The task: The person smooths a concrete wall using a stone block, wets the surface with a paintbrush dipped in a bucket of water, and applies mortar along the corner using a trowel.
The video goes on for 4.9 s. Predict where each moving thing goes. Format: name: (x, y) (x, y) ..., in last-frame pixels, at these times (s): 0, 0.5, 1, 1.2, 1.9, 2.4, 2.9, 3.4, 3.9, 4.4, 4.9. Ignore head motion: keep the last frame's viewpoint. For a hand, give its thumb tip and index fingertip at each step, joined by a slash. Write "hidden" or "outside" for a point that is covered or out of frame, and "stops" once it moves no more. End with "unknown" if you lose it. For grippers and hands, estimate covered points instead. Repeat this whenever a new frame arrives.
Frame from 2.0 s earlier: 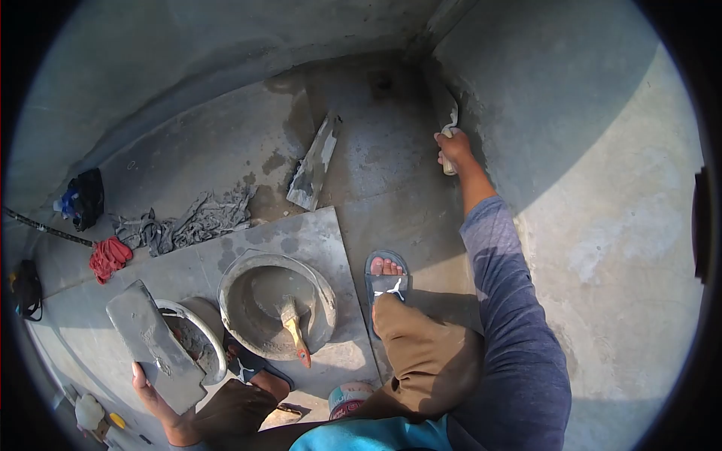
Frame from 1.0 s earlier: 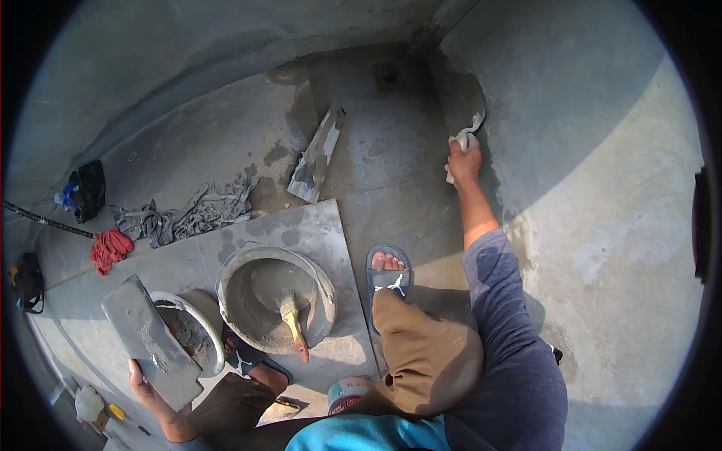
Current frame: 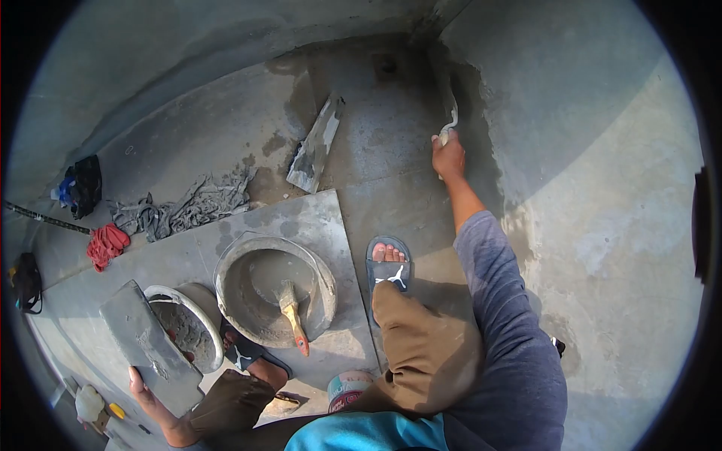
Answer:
pointed trowel with wooden handle: (450, 116) (474, 134) (469, 112) (465, 155) (464, 102) (463, 110) (481, 160) (453, 95) (478, 192) (475, 157) (461, 135)
grey rectangular smoothing block: (150, 347) (145, 355) (148, 353) (146, 357) (150, 340) (140, 358) (141, 370) (138, 356) (133, 399) (138, 390) (130, 370)
left hand: (128, 363)/(141, 328) (125, 371)/(136, 334) (128, 371)/(140, 333) (126, 373)/(139, 334) (128, 356)/(142, 322) (120, 379)/(134, 335) (123, 391)/(133, 350) (119, 376)/(132, 337) (122, 425)/(127, 376) (126, 416)/(132, 368) (115, 394)/(125, 347)
right hand: (440, 132)/(453, 129) (455, 147)/(466, 143) (457, 123)/(458, 128) (451, 164)/(455, 168) (451, 116)/(454, 122) (454, 121)/(459, 127) (476, 180)/(476, 180) (444, 98)/(450, 105) (472, 199)/(476, 205) (466, 172)/(474, 178) (452, 151)/(457, 148)

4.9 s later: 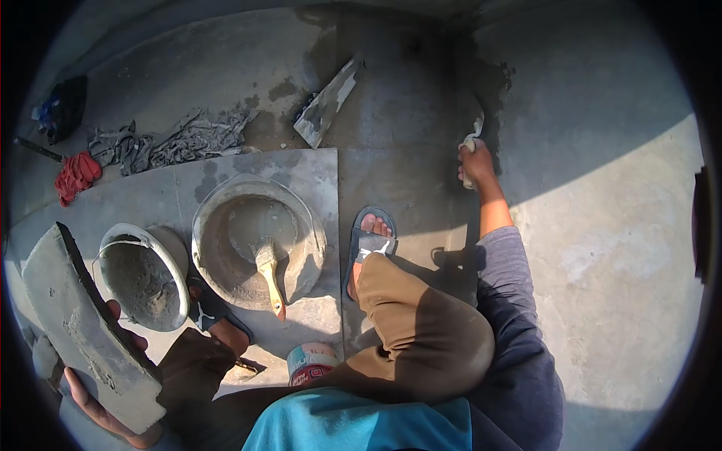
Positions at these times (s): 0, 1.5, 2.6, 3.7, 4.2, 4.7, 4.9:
pointed trowel with wooden handle: (474, 127) (491, 117) (505, 157) (466, 177) (463, 166) (470, 168) (487, 190)
grey rectangular smoothing block: (88, 329) (105, 317) (107, 337) (105, 337) (109, 330) stops
left hand: (70, 364)/(83, 297) (83, 343)/(97, 289) (87, 363)/(99, 304) (87, 365)/(100, 307) (89, 358)/(102, 296) stops
right hand: (463, 140)/(467, 138) (468, 126)/(479, 127) (474, 159)/(482, 160) (448, 191)/(461, 187) (446, 178)/(459, 176) (451, 183)/(461, 182) (458, 194)/(467, 193)

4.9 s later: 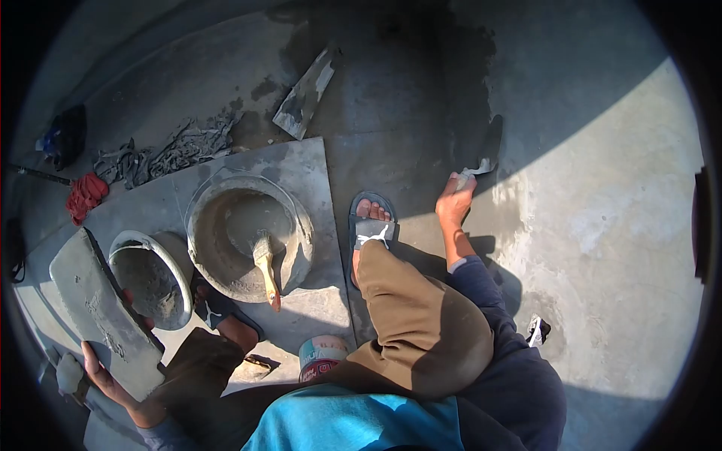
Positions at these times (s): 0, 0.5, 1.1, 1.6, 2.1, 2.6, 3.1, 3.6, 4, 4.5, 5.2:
pointed trowel with wooden handle: (484, 161) (517, 201) hidden (282, 422) (327, 439) (312, 436) outside (207, 412) (206, 417) (223, 418) outside
grey rectangular smoothing block: (105, 315) (96, 369) hidden (78, 408) (77, 405) (111, 422) (140, 427) (193, 440) outside outside (189, 425)
left hand: (84, 339)/(99, 289) (85, 397)/(87, 338) unknown
right hand: (453, 169)/(465, 167) (480, 205)/(493, 203) unknown

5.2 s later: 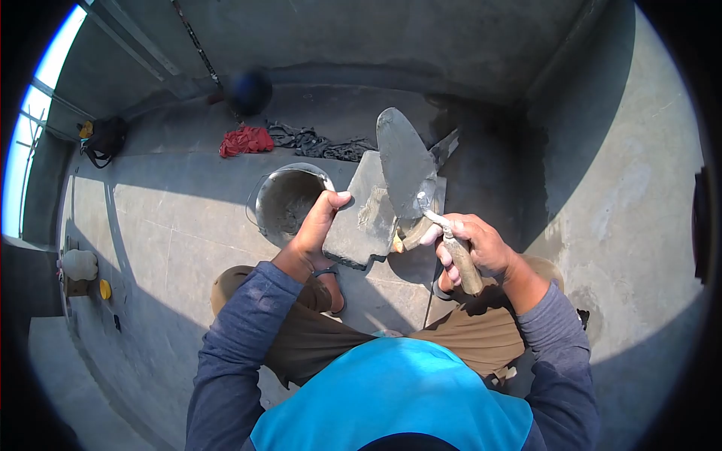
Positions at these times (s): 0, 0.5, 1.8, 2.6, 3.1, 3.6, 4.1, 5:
pointed trowel with wooden handle: (422, 201) (403, 227) (430, 186) (419, 189) (416, 190) (567, 193) (521, 224) (538, 200)
grey rectangular smoothing block: (367, 211) (354, 226) (321, 197) (344, 202) (299, 167) (293, 168) (313, 170) (312, 165)
left hand: (343, 191)/(375, 196) (330, 194)/(368, 196) (290, 176)/(327, 172) (319, 178)/(349, 184) (274, 158)/(305, 149) (264, 163)/(286, 160) (294, 159)/(301, 165) (294, 154)/(299, 160)
right hand: (453, 220)/(426, 236) (441, 240)/(421, 263) (465, 207)/(464, 180) (451, 216)/(449, 190) (450, 225)/(458, 203) (552, 207)/(559, 203) (510, 232)/(516, 233) (522, 203)/(529, 205)

